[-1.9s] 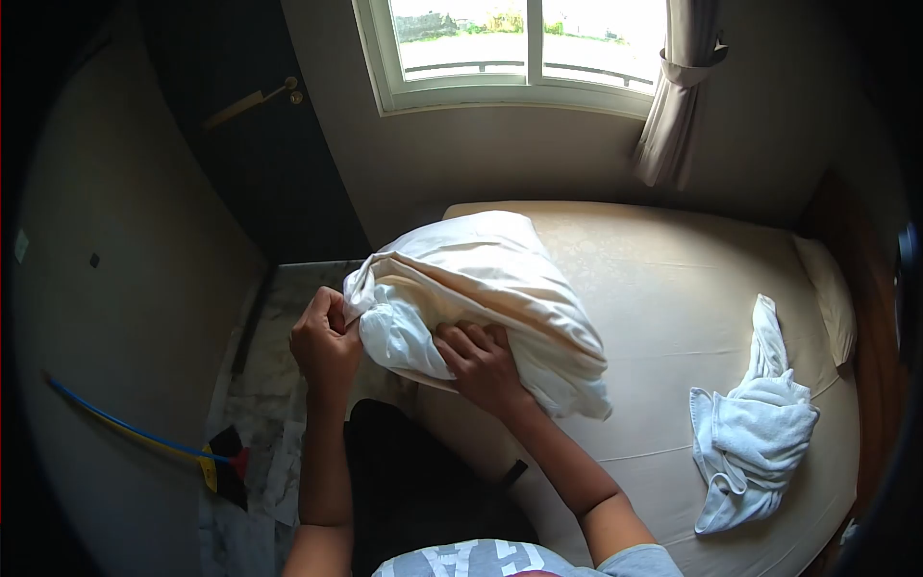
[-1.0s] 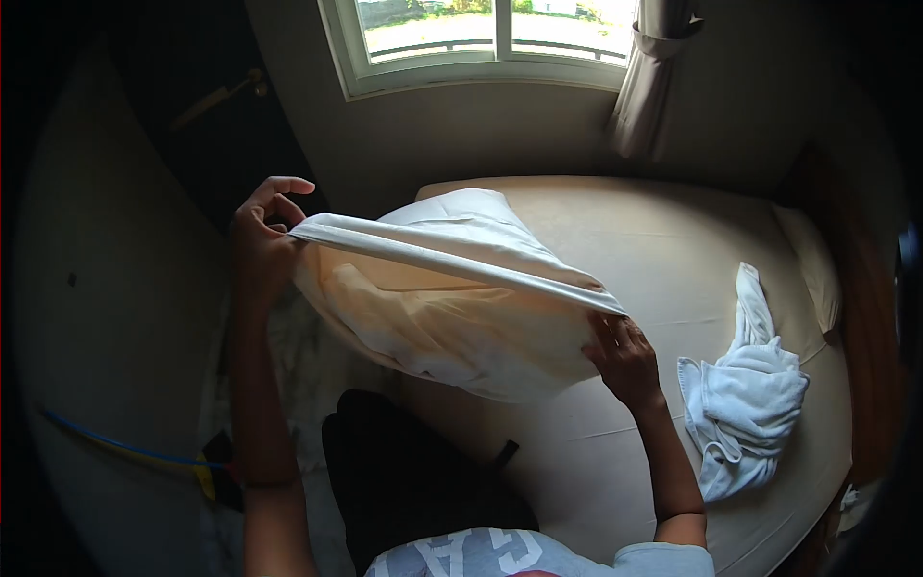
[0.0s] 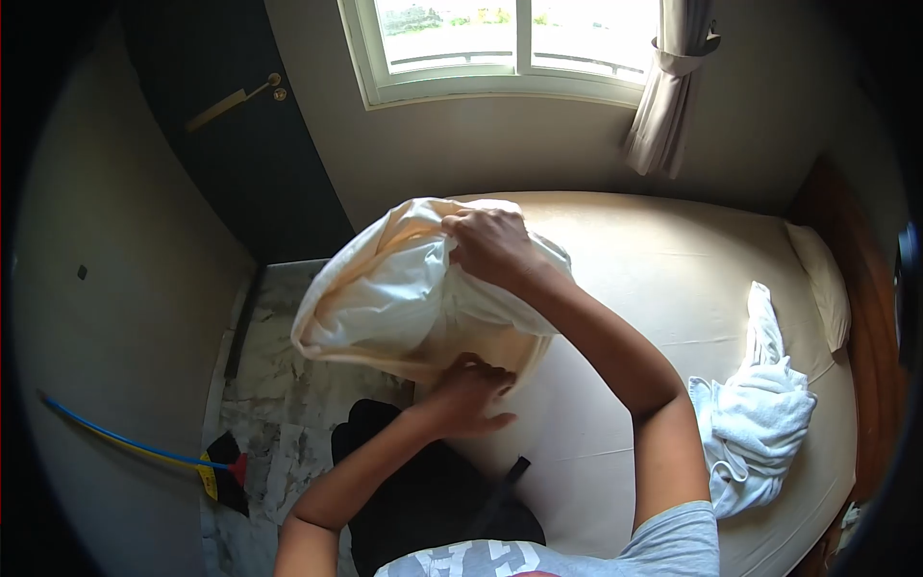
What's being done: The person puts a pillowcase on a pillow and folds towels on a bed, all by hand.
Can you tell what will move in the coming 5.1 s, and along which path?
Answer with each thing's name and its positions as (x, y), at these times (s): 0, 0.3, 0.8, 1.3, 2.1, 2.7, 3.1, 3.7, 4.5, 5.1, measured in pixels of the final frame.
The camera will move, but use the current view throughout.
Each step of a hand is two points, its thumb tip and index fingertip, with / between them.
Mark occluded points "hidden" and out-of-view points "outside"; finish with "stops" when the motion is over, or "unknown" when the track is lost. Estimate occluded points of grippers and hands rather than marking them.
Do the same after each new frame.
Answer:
pillow in cream pillowcase: (433, 288) (458, 313) (468, 321) (492, 311) (476, 289) (485, 275) (474, 303) (462, 311) (431, 220) (462, 248)
left hand: (505, 406)/(511, 366) (565, 429)/(571, 406) (465, 372)/(473, 352) (502, 335)/(527, 311) (465, 276)/(500, 257) (469, 222)/(487, 190) (477, 261)/(476, 242) (452, 242)/(458, 225) (265, 234)/(262, 224) (392, 251)/(371, 208)
right hand: (457, 253)/(453, 231) (452, 296)/(443, 269) (516, 328)/(518, 308) (642, 260)/(635, 254) (556, 261)/(564, 243) (542, 359)/(582, 312) (523, 228)/(523, 226) (498, 249)/(506, 250) (436, 238)/(407, 219) (507, 336)/(484, 317)

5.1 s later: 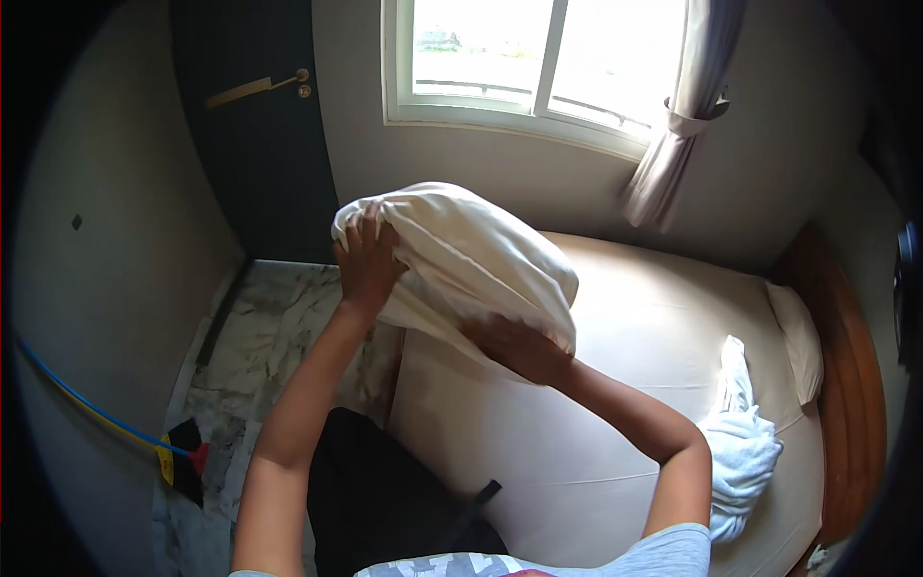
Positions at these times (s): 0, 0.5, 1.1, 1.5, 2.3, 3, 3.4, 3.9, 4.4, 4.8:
pillow in cream pillowcase: (461, 274) (464, 338) (445, 378) (446, 366) (180, 320) hidden hidden hidden hidden hidden
left hand: (402, 266)/(391, 221) (367, 350)/(377, 323) (322, 500)/(327, 496) (379, 371)/(361, 377) (159, 375)/(163, 388) unknown
right hand: (497, 361)/(479, 341) (596, 379)/(603, 377) (568, 459)/(572, 443) (522, 346)/(549, 360) (223, 255)/(244, 255) unknown

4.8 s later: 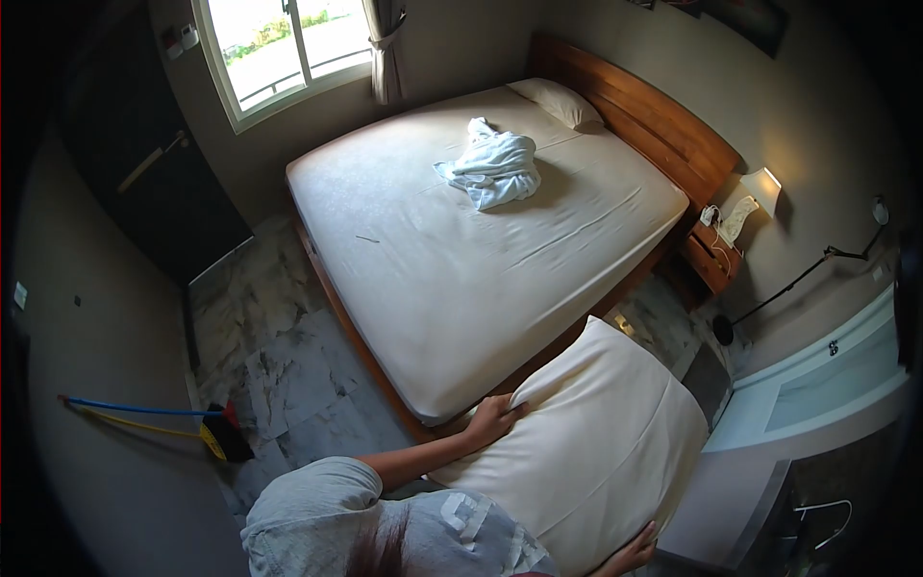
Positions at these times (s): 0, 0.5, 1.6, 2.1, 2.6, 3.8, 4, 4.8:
pillow in cream pillowcase: (591, 444) (717, 367) (720, 202) (685, 167) (639, 162) stops
left hand: (530, 406)/(519, 413) (679, 328)/(664, 339) (686, 190)/(685, 198) (661, 164)/(661, 171) (650, 176)/(634, 180) (665, 237)/(655, 236) (658, 227)/(647, 218) (660, 296)/(652, 306)
right hand: (655, 520)/(655, 524) (755, 442)/(745, 452) (758, 218)/(757, 230) (710, 157)/(711, 165) (664, 164)/(665, 163) (666, 200)/(659, 188) (664, 191)/(658, 178) (622, 273)/(613, 261)

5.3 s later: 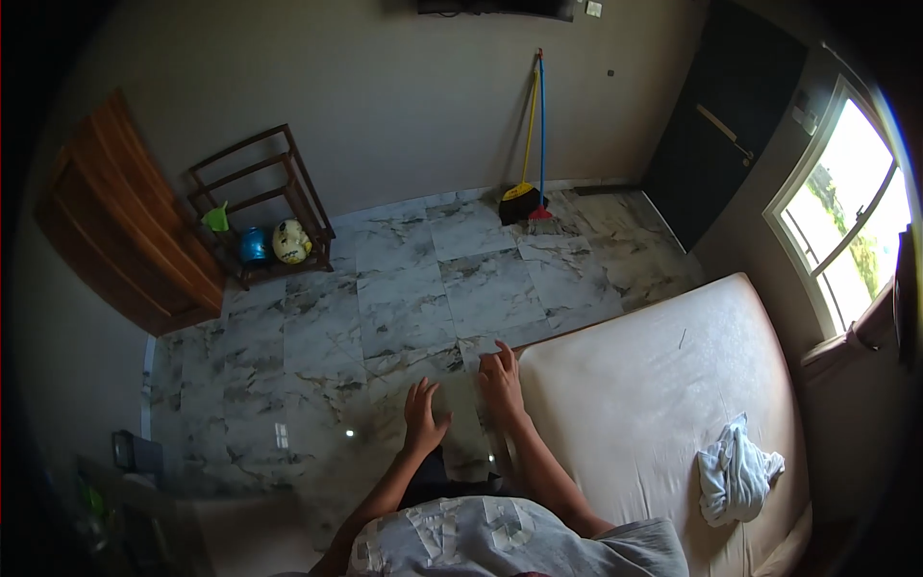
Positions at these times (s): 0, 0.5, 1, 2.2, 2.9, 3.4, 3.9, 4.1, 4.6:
small thin dark stick: (682, 338) (682, 338) (682, 338) (704, 317) hidden hidden hidden hidden hidden
left hand: (451, 414)/(438, 384) (506, 266)/(512, 237) (587, 213)/(598, 194) (707, 248)/(716, 251) (730, 303)/(737, 304) (712, 361)/(715, 360) (715, 364)/(713, 363) (715, 366)/(713, 365) (717, 274)/(722, 268)
right hand: (482, 374)/(485, 354) (548, 316)/(557, 307) (601, 219)/(608, 215) (703, 314)/(701, 316) (693, 402)/(698, 409) (669, 445)/(663, 449) (680, 410)/(680, 414) (677, 413)/(677, 415) (733, 318)/(739, 319)

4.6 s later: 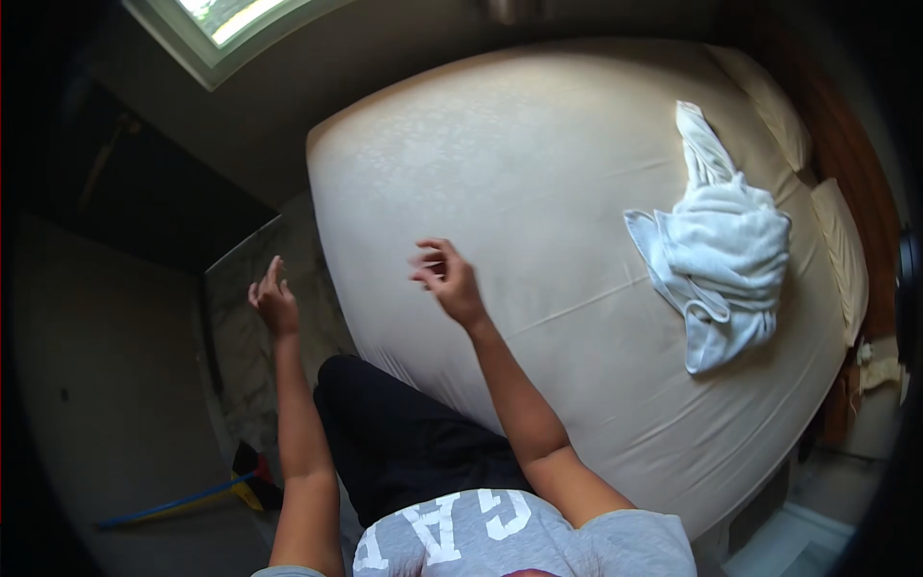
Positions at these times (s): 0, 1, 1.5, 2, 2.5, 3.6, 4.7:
white towel: (707, 248) (613, 251) (494, 219) (445, 236) (492, 232) (492, 209) (403, 225)
white towel: (743, 293) (743, 293) (743, 293) (743, 293) (725, 331) (630, 526) (630, 526)
left hand: (294, 278)/(279, 262) (468, 330)/(489, 294) (284, 361)/(284, 325) (280, 243)/(295, 239) (319, 234)/(331, 231) (295, 277)/(300, 269) (163, 291)/(165, 286)
right hand: (415, 275)/(418, 245) (410, 408)/(411, 356) (624, 212)/(620, 187) (518, 273)/(492, 177) (810, 380)/(821, 378) (629, 154)/(656, 141) (664, 61)/(655, 64)

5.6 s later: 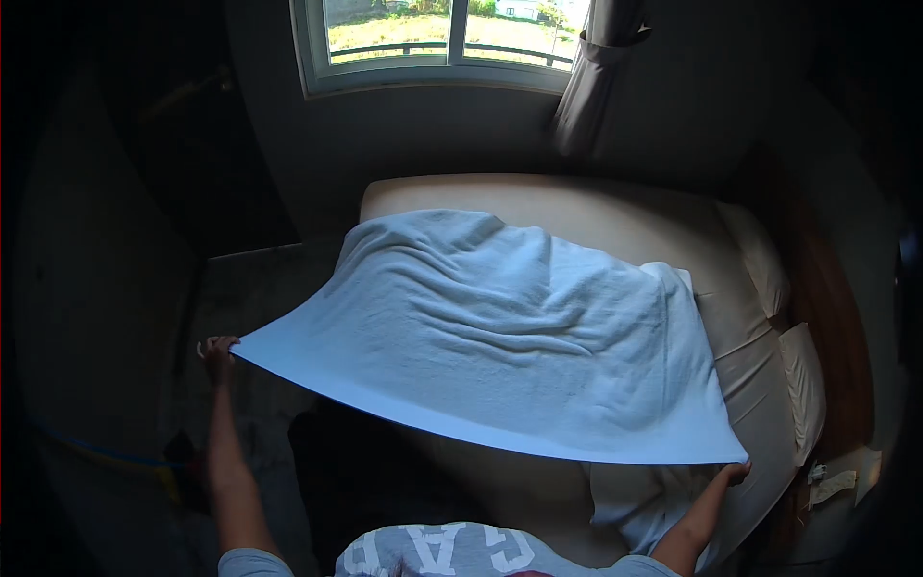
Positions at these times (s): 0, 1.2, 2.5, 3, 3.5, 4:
white towel: (505, 339) (497, 335) (505, 337) (474, 298) (470, 328) (458, 132)
left hand: (226, 350)/(234, 342) (439, 384)/(448, 364) (492, 343)/(509, 329) (339, 162)/(336, 150) (207, 337)/(213, 340) (210, 63)/(209, 49)
right hand: (745, 459)/(745, 455) (467, 377)/(471, 370) (498, 359)/(505, 357) (499, 468)/(510, 446) (751, 380)/(749, 377) (747, 107)/(740, 102)

